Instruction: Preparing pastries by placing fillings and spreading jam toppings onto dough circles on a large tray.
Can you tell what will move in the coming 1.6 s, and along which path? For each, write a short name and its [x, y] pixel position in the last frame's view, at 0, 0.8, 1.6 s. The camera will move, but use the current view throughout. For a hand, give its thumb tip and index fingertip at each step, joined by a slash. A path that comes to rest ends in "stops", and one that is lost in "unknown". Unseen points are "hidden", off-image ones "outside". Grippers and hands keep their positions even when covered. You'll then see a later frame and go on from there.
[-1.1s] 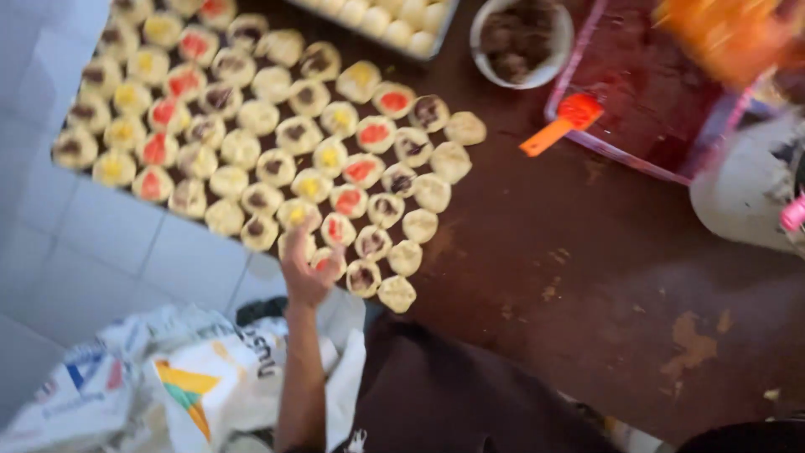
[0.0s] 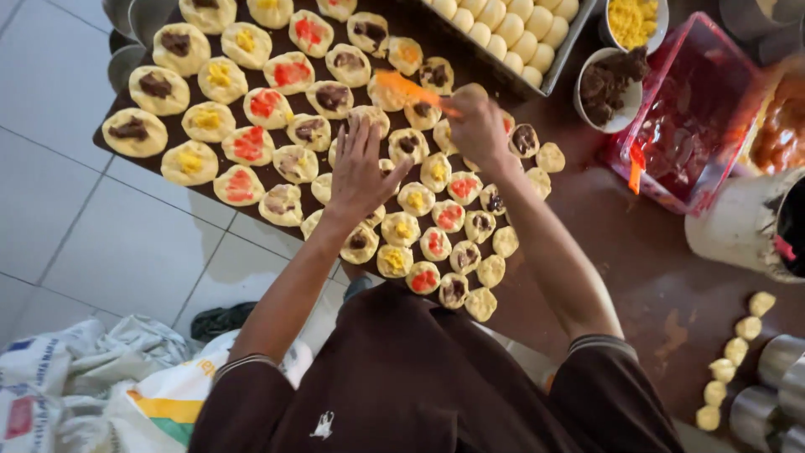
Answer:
orange plastic jam spatula: [413, 92] [381, 151] [344, 225]
left hand: [411, 166]/[373, 122] [371, 254]/[328, 208] [332, 275]/[290, 229]
right hand: [453, 117]/[443, 104] [425, 165]/[413, 158] [396, 229]/[376, 226]

